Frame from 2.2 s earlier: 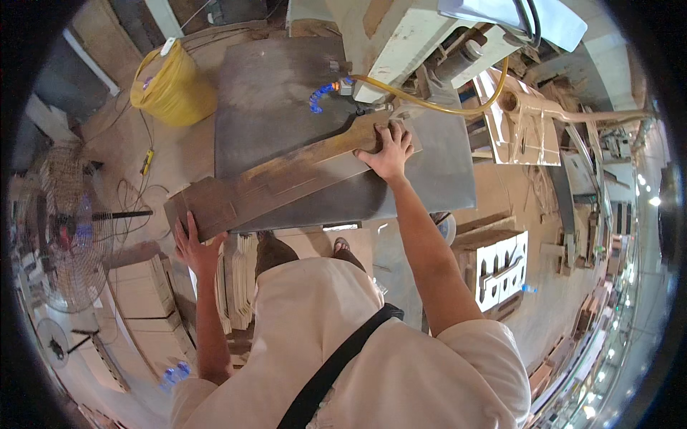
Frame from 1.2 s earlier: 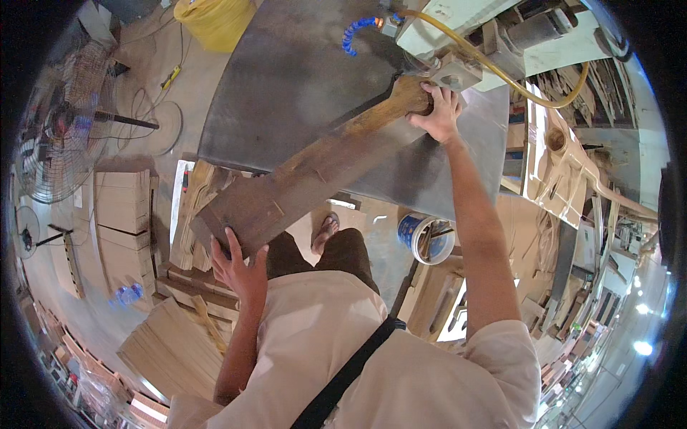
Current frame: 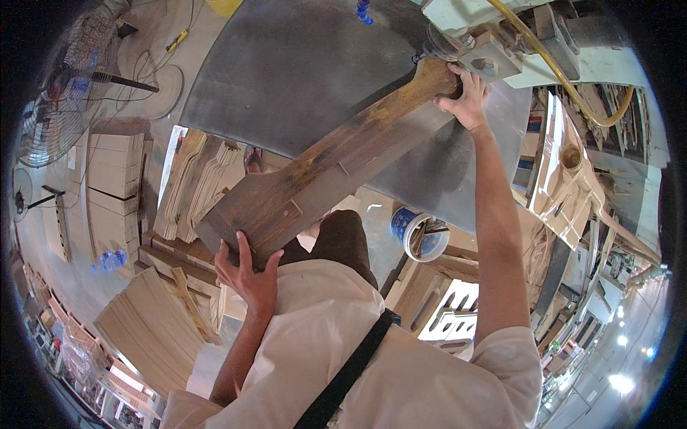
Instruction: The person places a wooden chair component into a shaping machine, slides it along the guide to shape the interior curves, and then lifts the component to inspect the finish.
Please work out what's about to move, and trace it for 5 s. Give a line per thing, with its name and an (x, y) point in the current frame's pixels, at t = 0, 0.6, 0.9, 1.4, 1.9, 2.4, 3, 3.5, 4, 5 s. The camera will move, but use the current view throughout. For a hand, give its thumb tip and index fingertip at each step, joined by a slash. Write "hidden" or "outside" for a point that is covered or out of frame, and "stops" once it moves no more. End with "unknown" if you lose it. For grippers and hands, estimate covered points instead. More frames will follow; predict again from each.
flat wooden template jig with stop blocks: (350, 175) (355, 172) (358, 169) (355, 150) (362, 119) (372, 92) (411, 117) (393, 134) (350, 142) (359, 149)
brown wooden chair component: (335, 146) (338, 145) (340, 143) (339, 130) (347, 100) (371, 68) (430, 113) (420, 131) (373, 135) (361, 104)
left hand: (278, 254)/(241, 232) (282, 254)/(246, 231) (284, 252)/(248, 228) (282, 236)/(246, 209) (265, 169)/(235, 136) (283, 85)/(279, 42) (351, 56)/(364, 29) (351, 58)/(367, 33) (290, 80)/(303, 39) (296, 85)/(316, 52)
right hand: (437, 100)/(452, 66) (440, 96)/(455, 64) (442, 90)/(453, 65) (438, 86)/(443, 84) (469, 93)/(463, 85) (475, 134)/(494, 125) (464, 216)/(489, 229) (431, 243)/(453, 261) (409, 242)/(435, 254) (322, 243)/(338, 249)

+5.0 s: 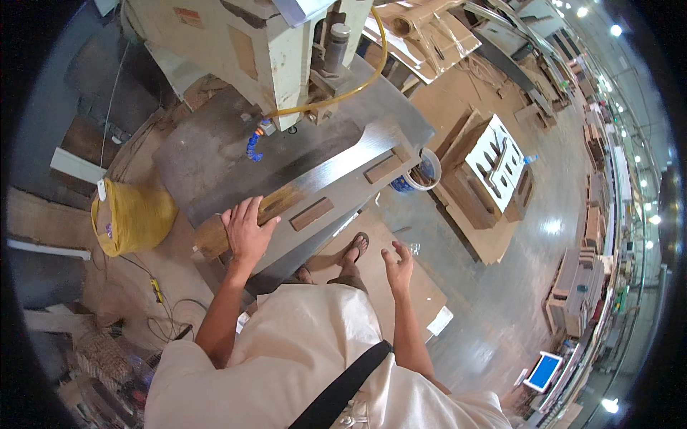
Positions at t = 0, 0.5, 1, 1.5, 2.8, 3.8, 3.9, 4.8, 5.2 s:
flat wooden template jig with stop blocks: (324, 212) (324, 212) (324, 212) (324, 212) (324, 212) (324, 212) (324, 212) (324, 212) (305, 210)
brown wooden chair component: (306, 186) (344, 220) (363, 248) (404, 286) (383, 383) (385, 381) (385, 381) (385, 381) hidden
brown wooden chair component: hidden hidden outside outside outside outside outside outside (432, 336)
left hand: (275, 221)/(260, 198) (270, 233)/(262, 220) (294, 246)/(294, 236) (362, 302)/(371, 281) (358, 322)/(353, 315) (337, 297)/(332, 291) (335, 297)/(330, 292) (321, 246)/(315, 226) (290, 243)/(282, 223)
right hand: (383, 251)/(393, 243) (425, 222)/(485, 219) (465, 267)/(496, 274) (442, 330)/(438, 324) (377, 388)/(372, 393) (394, 415)/(396, 424) outside (422, 421)/outside (413, 347)/(442, 340)

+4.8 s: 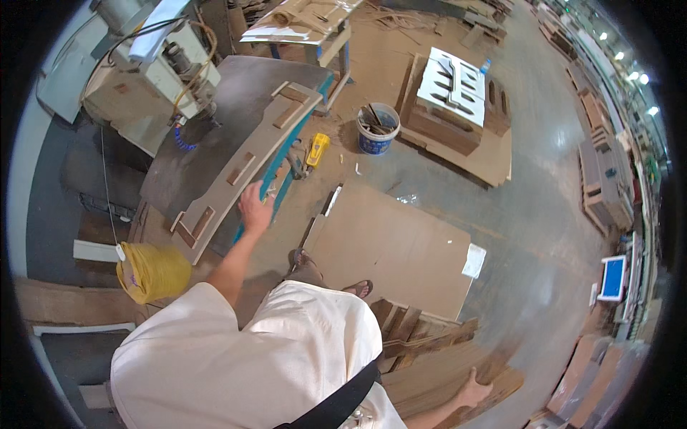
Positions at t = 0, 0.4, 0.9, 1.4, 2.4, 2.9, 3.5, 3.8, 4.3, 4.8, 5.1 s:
flat wooden template jig with stop blocks: (243, 161) (238, 167) (221, 158) (240, 178) (248, 173) (214, 193) (208, 188) (209, 188) (210, 183) stops
brown wooden chair component: (483, 381) (402, 240) (241, 168) (220, 165) (226, 158) (200, 182) (194, 179) (195, 178) (197, 173) stops
left hand: (273, 198)/(262, 183) (248, 205)/(236, 192) (224, 220)/(208, 215) (205, 231)/(192, 228) (232, 251)/(201, 239) (204, 277)/(176, 265) (200, 269)/(172, 259) (199, 268)/(171, 259) (200, 264)/(172, 256) (200, 260)/(172, 251) (200, 260)/(173, 250)
right hand: (473, 371)/(491, 384) (408, 272)/(438, 253) (302, 182)/(290, 146) (259, 162)/(238, 151) (297, 118)/(297, 106) (245, 156)/(247, 127) (238, 148)/(242, 125) (239, 148)/(242, 125) (241, 144)/(244, 121) (243, 140)/(247, 117) (244, 139)/(251, 116)

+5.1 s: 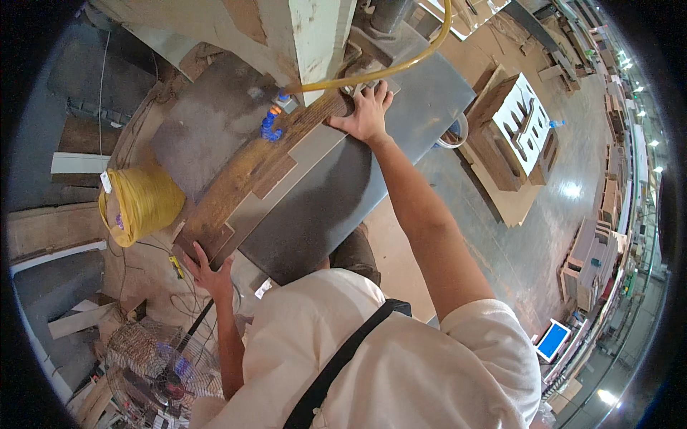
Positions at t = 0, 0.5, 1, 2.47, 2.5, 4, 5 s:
flat wooden template jig with stop blocks: (283, 183) (280, 178) (284, 169) (294, 159) (293, 160) (302, 155) (310, 146)
brown wooden chair component: (262, 161) (259, 158) (261, 152) (271, 145) (270, 145) (285, 136) (292, 130)
left hand: (230, 258)/(193, 242) (231, 252)/(192, 237) (233, 246)/(195, 232) (244, 235)/(205, 219) (244, 235)/(205, 219) (251, 224)/(211, 208) (257, 217)/(217, 199)
right hand: (330, 121)/(348, 92) (330, 119)/(343, 82) (331, 114)/(346, 77) (347, 100)/(358, 74) (347, 100)/(358, 74) (354, 93)/(366, 66) (364, 88)/(376, 59)

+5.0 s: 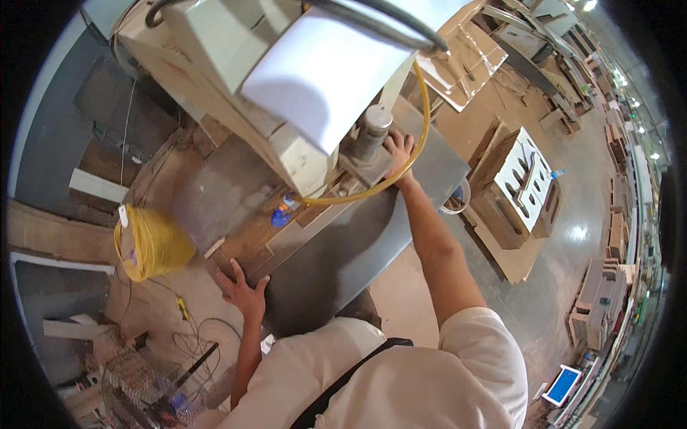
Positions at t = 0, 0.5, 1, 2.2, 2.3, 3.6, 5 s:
flat wooden template jig with stop blocks: (318, 221) (323, 214) (327, 205) (334, 203) (333, 202) (347, 193) (365, 186)
brown wooden chair component: (303, 205) (310, 196) (313, 188) (320, 188) (319, 187) (334, 177) (342, 179)
left hand: (267, 279)/(232, 259) (271, 272)/(235, 254) (270, 266)/(235, 248) (277, 263)/(243, 244) (278, 263)/(244, 243) unknown
right hand: (370, 166)/(382, 138) (333, 220)/(351, 187) (304, 218)/(317, 193) (313, 213)/(326, 188) (314, 213)/(326, 188) (329, 202)/(344, 182) (346, 192)/(357, 166)

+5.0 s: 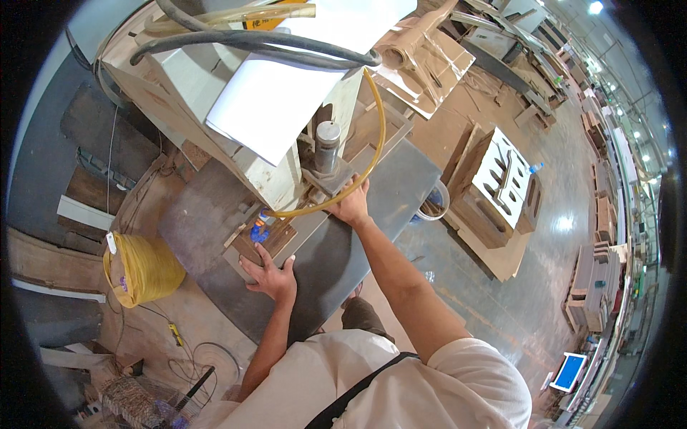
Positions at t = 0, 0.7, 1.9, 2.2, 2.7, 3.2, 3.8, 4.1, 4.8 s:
flat wooden template jig with stop blocks: (339, 199) (336, 199) (340, 194) (341, 198) (342, 201) (344, 205) (348, 208) (356, 216) (364, 242)
brown wooden chair component: (317, 195) (317, 193) (323, 185) (323, 188) (329, 186) (332, 186) (337, 190) (349, 197) (354, 223)
left hand: (291, 259)/(255, 242) (298, 254)/(264, 238) (305, 243)/(275, 227) (304, 242)/(277, 225) (305, 241)/(281, 223) (305, 240)/(282, 221) (306, 241)/(284, 221) (312, 247)/(290, 224) (311, 282)/(277, 263)
right hand: (322, 207)/(330, 182) (330, 199)/(336, 174) (341, 191)/(350, 172) (342, 192)/(351, 172) (345, 194)/(355, 176) (350, 199)/(360, 182) (354, 203)/(366, 186) (363, 212)/(376, 195) (342, 175)/(348, 165)

